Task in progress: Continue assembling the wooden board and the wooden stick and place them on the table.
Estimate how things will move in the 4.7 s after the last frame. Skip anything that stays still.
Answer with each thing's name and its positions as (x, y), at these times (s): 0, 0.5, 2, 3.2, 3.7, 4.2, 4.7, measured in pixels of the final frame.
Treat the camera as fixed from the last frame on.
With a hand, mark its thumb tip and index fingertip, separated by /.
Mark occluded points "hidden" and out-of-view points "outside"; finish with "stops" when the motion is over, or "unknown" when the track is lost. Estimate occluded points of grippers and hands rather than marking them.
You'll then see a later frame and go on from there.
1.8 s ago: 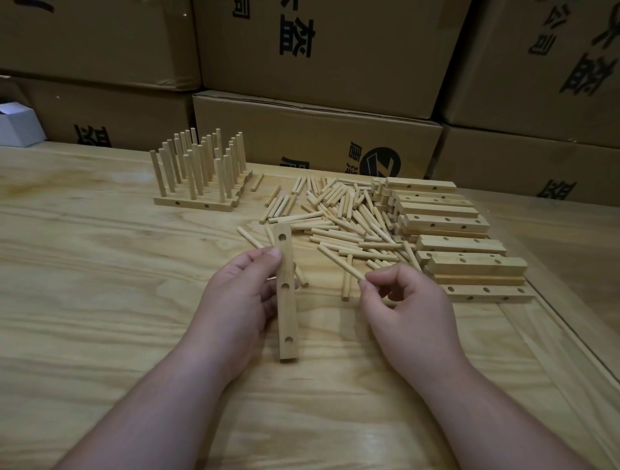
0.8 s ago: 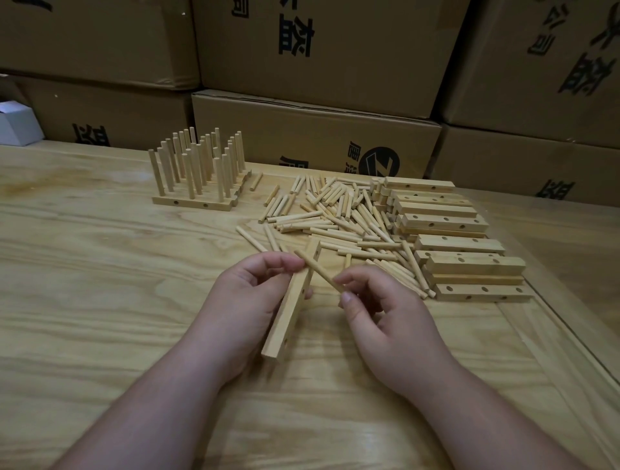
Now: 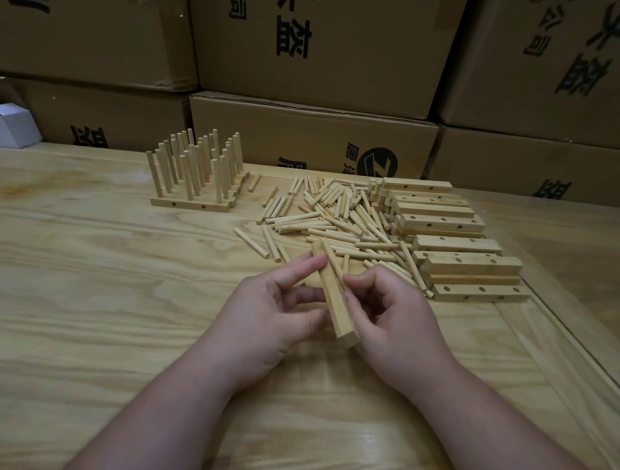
wooden board with holes: (335, 293) (289, 290) (274, 332) (279, 325) (284, 328) (263, 289) (262, 290)
round wooden stick: (334, 264) (344, 251) (328, 274) (338, 275) (342, 281) (288, 216) (303, 230)
round wooden stick: (346, 267) (346, 267) (346, 267) (346, 267) (346, 267) (351, 287) (353, 300)
left hand: (335, 326)/(331, 261) (286, 260)/(289, 238) (273, 247)/(288, 291) (291, 250)/(308, 288) (304, 259)/(307, 298) (233, 230)/(275, 257) (249, 253)/(286, 252)
right hand: (340, 296)/(341, 288) (354, 280)/(357, 262) (356, 281)/(347, 270) (349, 278)/(341, 276) (355, 281)/(340, 288) (333, 298)/(326, 265) (360, 298)/(366, 289)

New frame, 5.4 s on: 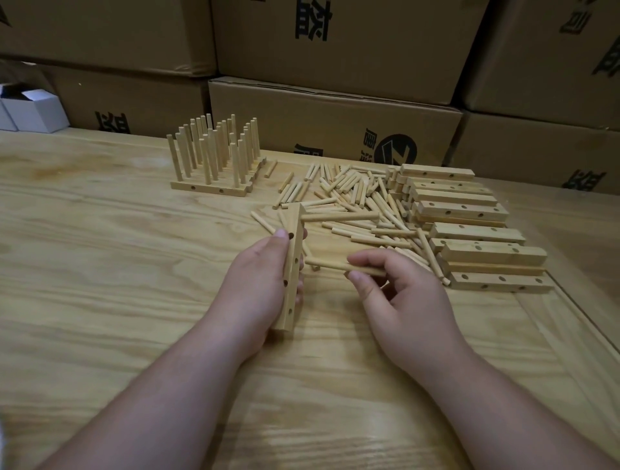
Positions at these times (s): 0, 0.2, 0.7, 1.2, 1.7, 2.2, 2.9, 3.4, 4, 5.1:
wooden board with holes: (291, 268) (293, 269) (294, 267) (290, 273) (301, 270) (300, 277) (297, 282) (300, 282) (297, 283) (261, 257)
round wooden stick: (340, 216) (344, 221) (351, 218) (344, 221) (352, 228) (349, 227) (350, 239) (353, 233) (351, 236) (278, 192)
round wooden stick: (345, 267) (342, 267) (342, 271) (336, 275) (341, 281) (341, 277) (337, 284) (338, 284) (338, 285) (297, 223)
left hand: (280, 226)/(313, 234) (285, 227)/(314, 240) (288, 220)/(314, 235) (276, 220)/(302, 265) (290, 226)/(305, 264) (285, 226)/(309, 258) (293, 234)/(311, 272) (292, 234)/(315, 274) (290, 233)/(310, 277) (247, 221)/(270, 235)
right hand: (353, 277)/(348, 260) (349, 276)/(344, 259) (344, 279)/(338, 267) (338, 280)/(335, 266) (333, 279)/(326, 274) (328, 275)/(325, 273) (328, 284)/(334, 302) (328, 273)/(325, 299) (324, 279)/(319, 298) (304, 300)/(301, 252)

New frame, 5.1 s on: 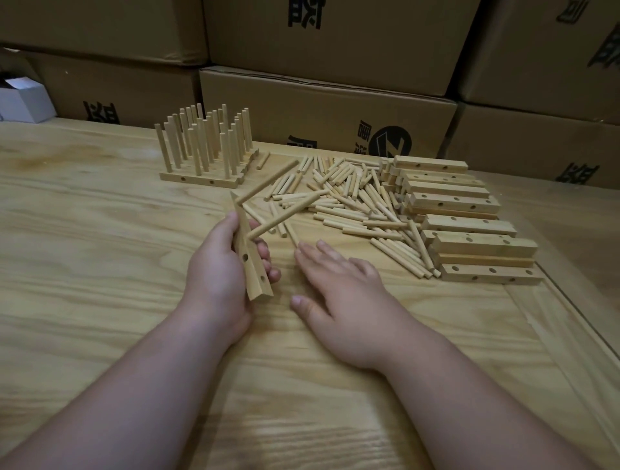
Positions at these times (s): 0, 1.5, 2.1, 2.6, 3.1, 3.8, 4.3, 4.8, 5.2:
wooden board with holes: (249, 248) (246, 238) (257, 240) (261, 240) (265, 239) (291, 237) (287, 241) (244, 193) (187, 183)
round wooden stick: (266, 182) (285, 182) (303, 191) (312, 196) (316, 190) (260, 181) (256, 183) (209, 134) (149, 151)
round wooden stick: (286, 214) (292, 226) (303, 236) (306, 243) (311, 240) (307, 193) (300, 198) (258, 149) (185, 151)
round wooden stick: (293, 235) (294, 278) (303, 287) (299, 290) (305, 290) (353, 204) (345, 209) (305, 168) (221, 152)
left hand: (235, 212)/(259, 226) (242, 204)/(270, 203) (254, 207)/(281, 207) (259, 206)/(288, 210) (258, 206)/(291, 208) (276, 218)/(266, 210) (255, 212)/(254, 204) (225, 208)/(262, 211) (209, 209)/(258, 208)
right hand: (292, 291)/(291, 243) (318, 287)/(317, 285) (299, 293)/(294, 286) (293, 291)/(287, 298) (292, 285)/(291, 294) (341, 249)/(343, 237) (335, 257)/(336, 238) (296, 212)/(298, 197) (222, 179)/(230, 175)

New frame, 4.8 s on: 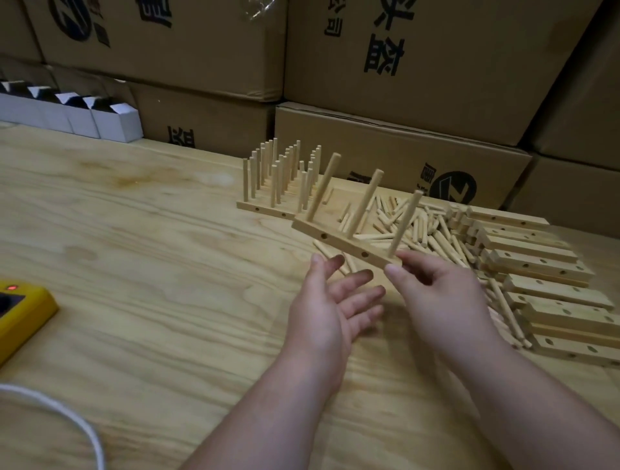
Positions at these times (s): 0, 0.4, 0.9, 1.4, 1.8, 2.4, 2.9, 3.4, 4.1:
wooden board with holes: (345, 244) (269, 218) (265, 217) (271, 217) stops
round wooden stick: (323, 187) (240, 186) (243, 184) stops
round wooden stick: (363, 204) (270, 188) stops
round wooden stick: (405, 224) (303, 191) (299, 198) stops
wooden board with holes: (581, 352) (581, 352) (581, 352) (581, 352) (581, 352) (583, 353) (446, 345) (420, 336) (385, 314)
left hand: (318, 253)/(348, 257) (301, 252)/(341, 252) (298, 251)/(337, 249) (324, 250)/(360, 268) (349, 257)/(378, 276) (359, 261)/(385, 278) (370, 273)/(387, 281) (366, 283)/(378, 269) (374, 277)/(389, 273)
right hand: (386, 265)/(390, 249) (301, 216)/(306, 211) (298, 222)/(307, 225) (320, 208)/(323, 222) (436, 307)/(442, 334) (487, 329)/(496, 365) (477, 348)/(460, 332) (438, 351)/(437, 330) (489, 337)/(459, 298)

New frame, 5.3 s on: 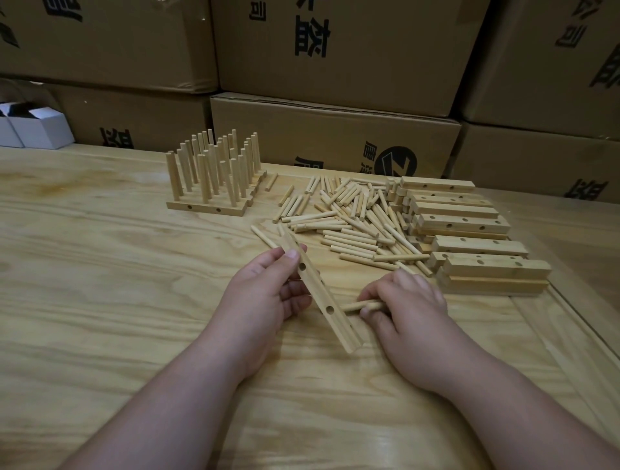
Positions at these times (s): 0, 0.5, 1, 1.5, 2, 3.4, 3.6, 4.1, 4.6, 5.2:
wooden board with holes: (320, 290) (305, 307) (299, 323) (303, 332) (295, 348) (308, 352) (307, 352) (320, 312) (292, 282) (293, 284)
round wooden stick: (368, 305) (374, 259) (363, 274) (363, 284) (353, 291) (360, 289) (359, 287) (381, 269) (330, 213) (334, 216)
round wooden stick: hidden hidden (404, 300) hidden hidden hidden hidden (416, 289) (428, 287) (402, 290)
left hand: (296, 249)/(312, 246) (295, 248)/(321, 251) (314, 250)/(330, 275) (326, 259)/(343, 273) (307, 254)/(328, 293) (315, 256)/(330, 301) (313, 255)/(330, 302) (326, 259)/(343, 283) (272, 237)/(311, 259) (274, 237)/(311, 260)
right hand: (361, 305)/(356, 302) (382, 268)/(373, 257) (372, 283)/(362, 266) (362, 286)/(356, 278) (349, 293)/(343, 288) (350, 288)/(349, 289) (349, 288)/(351, 292) (369, 271)/(373, 250) (402, 266)/(391, 250) (397, 257)/(383, 279)

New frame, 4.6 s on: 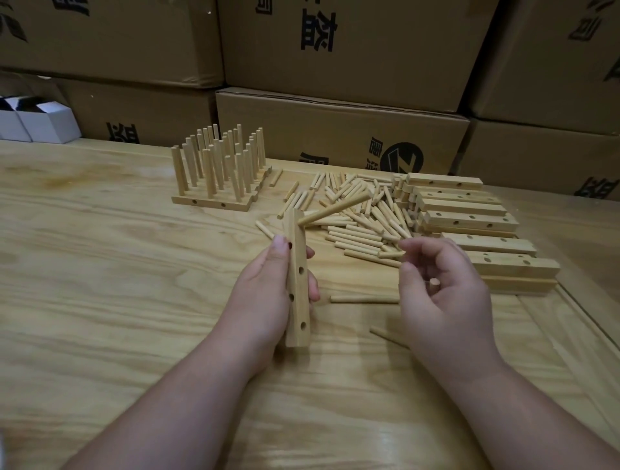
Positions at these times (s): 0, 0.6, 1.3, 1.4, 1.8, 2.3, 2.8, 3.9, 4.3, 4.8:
wooden board with holes: (296, 277) (297, 278) (304, 285) (305, 286) (306, 291) (313, 301) (291, 282) (283, 268) stops
round wooden stick: (335, 208) (339, 212) (356, 226) (359, 229) (361, 232) (372, 245) (328, 211) (305, 192) (298, 190) (315, 202)
round wooden stick: (434, 284) (407, 287) (356, 285) (353, 286) (355, 294) (358, 303) (334, 262) (316, 238) (310, 235) (323, 248)
round wooden stick: (393, 338) (393, 338) (393, 338) (393, 338) (393, 338) (393, 338) (393, 338) (347, 295) (341, 308) (336, 306)
left hand: (277, 232)/(316, 255) (279, 232)/(315, 256) (290, 233)/(323, 262) (292, 235)/(327, 263) (299, 239)/(326, 270) (310, 248)/(328, 300) (283, 246)/(310, 273) (258, 232)/(305, 256) (253, 230)/(307, 268) (259, 228)/(299, 257)
right hand: (407, 263)/(397, 247) (403, 254)/(388, 276) (352, 293)/(350, 280) (349, 295)/(346, 282) (344, 299)/(339, 291) (337, 307)/(333, 303) (372, 268)/(373, 254) (366, 284)/(368, 283) (367, 304)/(369, 304) (360, 292)/(360, 299)

